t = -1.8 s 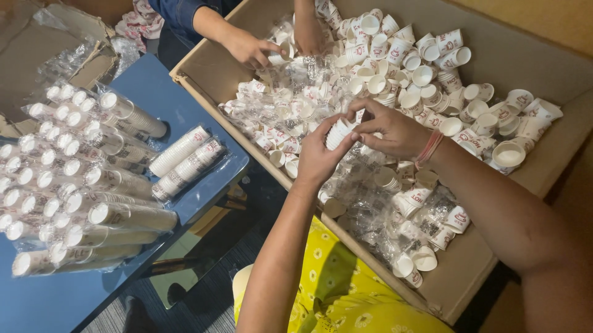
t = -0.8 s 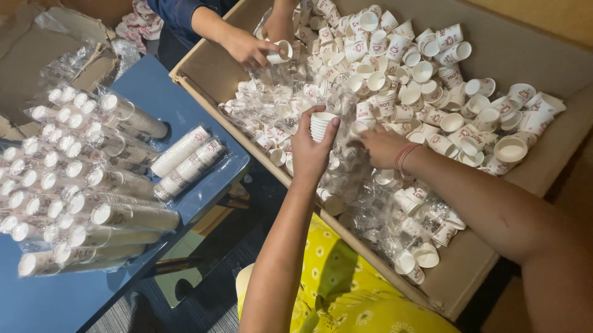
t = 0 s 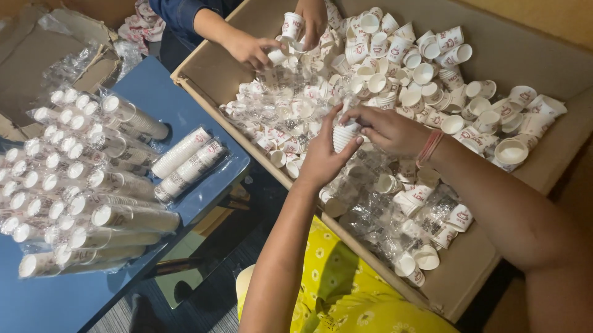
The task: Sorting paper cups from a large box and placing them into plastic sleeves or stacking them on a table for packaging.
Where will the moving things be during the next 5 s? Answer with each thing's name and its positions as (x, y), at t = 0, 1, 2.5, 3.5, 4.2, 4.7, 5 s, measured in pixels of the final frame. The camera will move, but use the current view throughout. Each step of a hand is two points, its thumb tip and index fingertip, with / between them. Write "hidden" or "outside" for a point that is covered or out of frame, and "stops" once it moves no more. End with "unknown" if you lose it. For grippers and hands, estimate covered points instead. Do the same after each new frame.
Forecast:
stack of white paper cups: (344, 137) (352, 144) (360, 150) (353, 145) (355, 148) (348, 142) (348, 142)
white paper cup with red print: hidden hidden hidden hidden (386, 117) (356, 129) hidden
left hand: (362, 140)/(340, 104) (366, 149)/(343, 113) (372, 163)/(358, 122) (366, 156)/(355, 122) (365, 160)/(355, 125) (361, 154)/(351, 118) (359, 151)/(348, 116)
right hand: (363, 129)/(348, 116) (370, 112)/(375, 97) (371, 133)/(362, 129) (384, 131)/(376, 122) (390, 127)/(375, 108) (366, 141)/(339, 113) (393, 127)/(385, 115)

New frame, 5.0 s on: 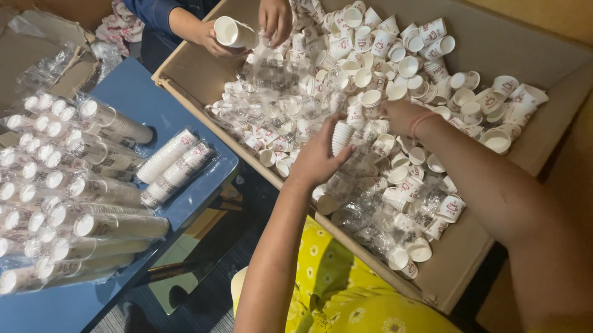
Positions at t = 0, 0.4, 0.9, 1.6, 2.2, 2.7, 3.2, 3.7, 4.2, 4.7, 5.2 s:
stack of white paper cups: (342, 139) (342, 138) (340, 134) (345, 129) (346, 129) (347, 127) (344, 131) (328, 126) stops
white paper cup with red print: hidden hidden (358, 87) (353, 113) (355, 113) hidden hidden hidden hidden hidden hidden
left hand: (353, 148)/(341, 113) (356, 148)/(343, 114) (354, 144)/(334, 97) (356, 142)/(341, 101) (357, 143)/(339, 100) (358, 142)/(339, 101) (359, 147)/(336, 96) (344, 135)/(314, 96) stops
right hand: (387, 122)/(378, 110) (394, 138)/(386, 132) (374, 88)/(368, 90) (370, 120)/(366, 112) (373, 121)/(368, 113) (376, 118)/(369, 112) (369, 125)/(355, 115) (415, 87)/(407, 76) (421, 141)/(409, 119) (397, 144)/(386, 131) (402, 150)/(382, 143)

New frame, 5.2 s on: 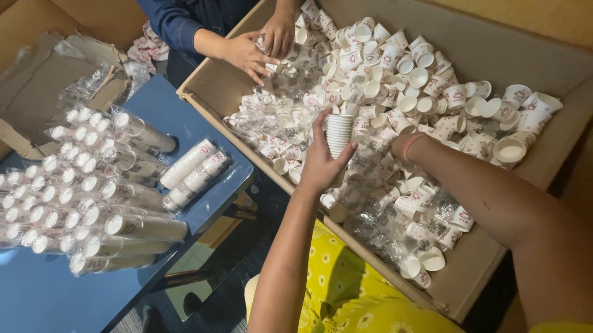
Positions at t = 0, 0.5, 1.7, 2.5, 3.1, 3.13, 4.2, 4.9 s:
stack of white paper cups: (339, 135) (347, 141) (354, 136) (342, 137) (341, 138) (341, 138) (349, 142) (181, 290)
white paper cup with red print: hidden (380, 85) (365, 119) hidden hidden hidden hidden hidden
white paper cup with red print: hidden hidden hidden hidden (398, 169) (401, 162) (362, 118) hidden
left hand: (356, 145)/(327, 108) (363, 152)/(341, 113) (365, 155)/(352, 111) (358, 149)/(335, 111) (360, 149)/(335, 109) (359, 149)/(335, 110) (365, 163)/(348, 112) (199, 248)/(215, 233)
right hand: (411, 161)/(390, 154) (395, 92)/(392, 92) (379, 130)/(372, 128) (370, 133)/(355, 117) (398, 168)/(391, 172) (403, 158)/(394, 162) (374, 126)/(358, 107) (348, 178)/(318, 168)

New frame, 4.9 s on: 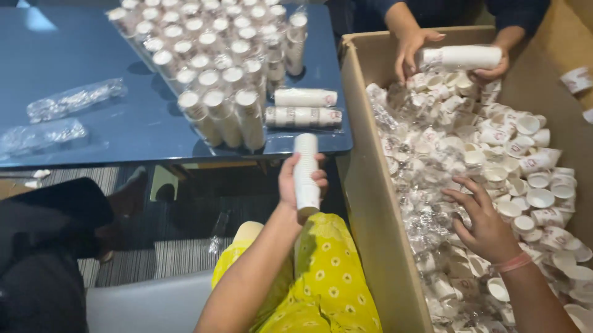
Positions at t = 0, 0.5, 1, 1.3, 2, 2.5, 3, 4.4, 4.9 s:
stack of white paper cups: (307, 174) (227, 218) (205, 170) (193, 152) (204, 142) stops
clear plastic sleeve: (76, 100) (76, 100) (76, 100) (76, 100) (76, 100) (76, 100) (88, 103) (165, 315) (191, 294)
left hand: (296, 154)/(315, 156) (234, 197)/(249, 195) (213, 155)/(223, 147) (202, 141)/(208, 134) (192, 160)/(226, 153) (138, 122)/(128, 106) (149, 111)/(140, 103) (221, 277)/(212, 276) (189, 271)/(193, 255)
right hand: (454, 221)/(444, 193) (324, 253)/(304, 231) (343, 254)/(326, 234) (345, 253)/(335, 232) (347, 253)/(336, 231) (356, 260)/(346, 237) (356, 262)/(351, 240) (245, 259)/(235, 264) (234, 253)/(234, 251)

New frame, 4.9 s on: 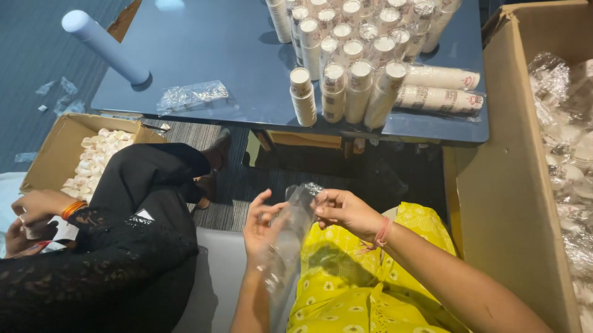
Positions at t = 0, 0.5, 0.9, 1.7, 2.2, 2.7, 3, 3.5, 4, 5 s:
stack of white paper cups: (303, 97) (303, 97) (303, 97) (303, 97) (293, 106) (271, 107) (277, 159) (368, 229) (374, 237) (415, 245)
clear plastic sleeve: (287, 236) (297, 239) (293, 178) (291, 84) (293, 102) (268, 105) (275, 157) (369, 228) (376, 237) (421, 248)
left hand: (277, 220)/(279, 207) (296, 194)/(297, 190) (277, 134)/(284, 135) (280, 87)/(285, 86) (286, 124)/(281, 110) (297, 116)/(279, 109) (285, 164)/(298, 153) (379, 243)/(386, 239) (362, 231)/(377, 230) (360, 237)/(346, 221)
right hand: (316, 211)/(314, 210) (324, 190)/(319, 194) (313, 118)/(318, 100) (308, 99)/(310, 90) (311, 117)/(312, 121) (308, 141)/(309, 126) (301, 170)/(295, 149) (399, 264)/(388, 242) (405, 261)/(408, 250) (408, 231)/(407, 225)

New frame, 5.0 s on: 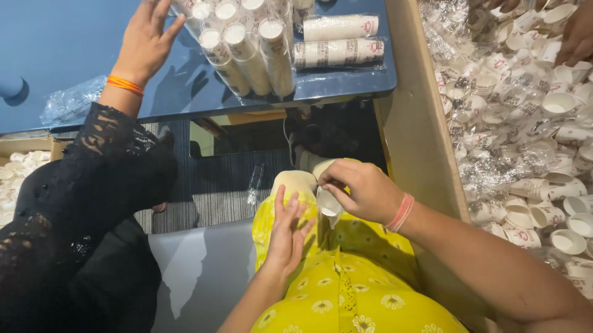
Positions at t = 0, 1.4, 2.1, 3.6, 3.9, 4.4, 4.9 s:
stack of white paper cups: (328, 201) (308, 231) (313, 193) (285, 64) (248, 63) (199, 57) (193, 55)
clear plastic sleeve: (329, 203) (309, 231) (312, 195) (285, 64) (248, 63) (199, 57) (193, 55)
left hand: (291, 202)/(283, 187) (304, 198)/(301, 189) (338, 208)/(306, 158) (307, 87)/(279, 79) (274, 87)/(246, 80) (230, 81)/(206, 81) (228, 95)/(188, 84)
right hand: (327, 188)/(325, 182) (323, 194)/(319, 165) (346, 153)/(331, 159) (346, 221)/(334, 194) (346, 223)/(332, 197) (344, 224)/(331, 197) (338, 221)/(327, 195)

